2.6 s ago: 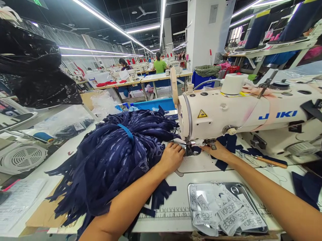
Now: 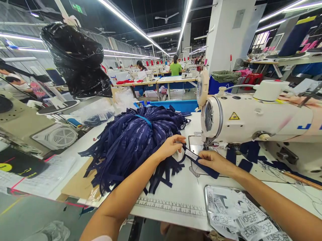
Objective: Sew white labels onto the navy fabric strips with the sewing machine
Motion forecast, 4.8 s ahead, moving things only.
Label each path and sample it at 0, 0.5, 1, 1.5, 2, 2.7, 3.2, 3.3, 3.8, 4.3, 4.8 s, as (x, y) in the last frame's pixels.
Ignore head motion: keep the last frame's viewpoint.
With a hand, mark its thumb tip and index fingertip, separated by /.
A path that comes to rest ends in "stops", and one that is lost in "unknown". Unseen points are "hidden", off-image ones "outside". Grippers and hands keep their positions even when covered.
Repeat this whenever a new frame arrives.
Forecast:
bundle of navy fabric strips: (137, 139) (137, 139) (137, 139) (137, 139) (137, 139) (137, 139) (137, 139) (137, 139) (137, 139) (135, 141) (143, 152)
navy strip with tab and sewn label: (197, 161) (201, 160) (201, 162) (198, 155) (199, 155) (191, 133) (191, 133) (192, 133) hidden hidden hidden
left hand: (183, 147)/(186, 142) (193, 152)/(189, 156) (189, 152)/(189, 153) (191, 139)/(191, 146) (194, 149)/(191, 151) (185, 137)/(186, 136) (186, 133)/(187, 132) (186, 133)/(186, 132) (182, 137)/(183, 135) (172, 136)/(173, 138) (194, 191)/(186, 189)
right hand: (197, 160)/(204, 163) (198, 160)/(206, 161) (199, 163)/(207, 163) (201, 159)/(205, 163) (202, 158)/(205, 163) (202, 169)/(191, 158) (201, 171)/(197, 172) (201, 171)/(196, 172) (198, 170)/(190, 167) (185, 152)/(182, 145) (176, 126)/(172, 129)

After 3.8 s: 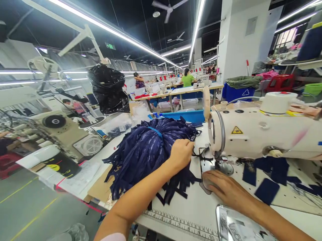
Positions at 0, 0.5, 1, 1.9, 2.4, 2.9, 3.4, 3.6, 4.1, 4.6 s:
bundle of navy fabric strips: (150, 149) (148, 150) (155, 161) (154, 152) stops
navy fabric strip: hidden hidden hidden (226, 191) (220, 175) (224, 181) (219, 176) (217, 179) (222, 183) (229, 168)
white printed label: hidden hidden hidden hidden hidden (281, 227) (224, 184) (222, 181) (225, 182) hidden
left hand: (191, 148)/(193, 146) (182, 147)/(183, 149) (203, 208)/(195, 204) (220, 182)/(216, 185) (215, 174)/(225, 178) (230, 182)/(224, 184) (232, 184)/(224, 185) (228, 175)/(223, 186) (230, 185)/(225, 185) (225, 172)/(224, 177)
right hand: (209, 185)/(201, 180) (195, 164)/(192, 157) (186, 137)/(183, 140) outside (267, 218)/(259, 218) (278, 212)/(288, 222) (228, 176)/(234, 182) (227, 174)/(234, 180) (227, 177)/(232, 183) (270, 174)/(267, 176)

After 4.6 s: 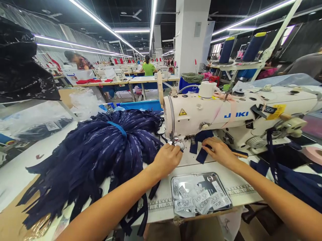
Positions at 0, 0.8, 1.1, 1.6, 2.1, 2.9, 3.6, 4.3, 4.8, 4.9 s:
navy fabric strip: (180, 149) (176, 156) (177, 156) (177, 156) (176, 156) (172, 158) (172, 155) stops
small navy fabric tab: (204, 136) (193, 144) (181, 156) (179, 156) (178, 156) (179, 149) (174, 148) stops
left hand: (177, 153)/(176, 158) (175, 158)/(172, 162) (174, 159)/(172, 162) (175, 159)/(173, 162) (175, 159)/(173, 162) (170, 168)/(172, 165) (176, 166)/(177, 152) (175, 169)/(176, 152) (177, 168)/(176, 151) (178, 168)/(176, 151)
right hand: (204, 146)/(203, 148) (192, 150)/(194, 154) (182, 153)/(182, 158) (180, 152)/(182, 157) (181, 156)/(176, 159) (185, 159)/(177, 158) (187, 154)/(176, 152) (186, 152)/(176, 150) stops

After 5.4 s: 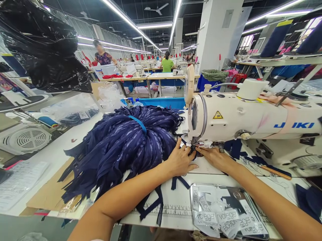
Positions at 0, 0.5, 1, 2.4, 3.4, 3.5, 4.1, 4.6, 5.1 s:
navy fabric strip: (192, 154) (190, 154) (185, 152) (193, 154) (192, 151) (192, 151) (184, 148) (191, 150) (191, 151)
left hand: (198, 167)/(195, 152) (187, 161)/(186, 160) (178, 153)/(179, 155) (193, 165)/(194, 166) (194, 161)/(195, 162) (194, 160)/(195, 161) (175, 148)/(179, 148) (191, 154)/(189, 155) (187, 161)/(193, 158)
right hand: (206, 153)/(195, 149) (204, 155)/(199, 150) (201, 163)/(196, 156) (204, 158)/(194, 155) (204, 155)/(194, 150) (203, 155)/(194, 151) (200, 162)/(195, 158) (200, 159)/(193, 157) (201, 160)/(193, 159)

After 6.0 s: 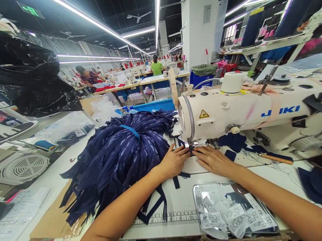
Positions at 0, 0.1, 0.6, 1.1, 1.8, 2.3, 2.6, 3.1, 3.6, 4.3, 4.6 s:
navy fabric strip: (189, 151) (189, 150) (186, 150) (187, 148) (188, 148) (186, 148) (179, 142) (187, 145) stops
small navy fabric tab: (193, 151) (193, 150) (195, 151) (197, 152) (196, 153) (194, 151) (200, 150) stops
navy fabric strip: hidden hidden hidden hidden hidden hidden (187, 170) (187, 170) (197, 168) (196, 175) (194, 166)
white printed label: hidden hidden hidden hidden hidden hidden hidden hidden hidden (243, 202) (229, 178)
left hand: (182, 161)/(191, 154) (182, 160)/(191, 154) (186, 157)/(183, 151) (185, 153)/(187, 147) (185, 151)/(186, 147) (186, 149)/(186, 146) (172, 148)/(177, 144) (182, 166)/(182, 165) (189, 172)/(191, 167) (191, 171)/(191, 172) (193, 164)/(194, 167)
right hand: (198, 159)/(192, 154) (198, 159)/(192, 153) (199, 154)/(196, 149) (211, 158)/(204, 162) (206, 160)/(203, 164) (204, 158)/(200, 161) (213, 150)/(206, 152) (209, 154)/(208, 152) (237, 213)/(237, 215) (243, 196)/(250, 204) (234, 173)/(239, 178)

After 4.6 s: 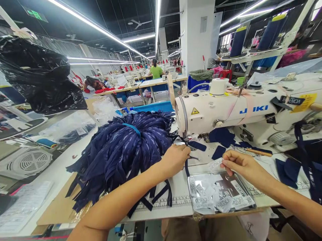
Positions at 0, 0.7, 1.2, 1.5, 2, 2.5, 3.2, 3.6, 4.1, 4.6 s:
navy fabric strip: (188, 158) (181, 151) (181, 152) (182, 155) (183, 157) (190, 148) (187, 156) stops
white printed label: (216, 165) (181, 158) (183, 154) (183, 157) (184, 154) hidden hidden hidden hidden hidden
small navy fabric tab: hidden hidden hidden hidden hidden (211, 136) (191, 155) stops
right hand: (220, 160)/(224, 165) (185, 152)/(189, 155) (185, 152)/(189, 154) (185, 153)/(186, 153) (185, 152)/(187, 157) (213, 139)/(211, 139) (193, 153)/(193, 157) (191, 152)/(193, 157) (191, 152)/(194, 156) (193, 156)/(188, 158)

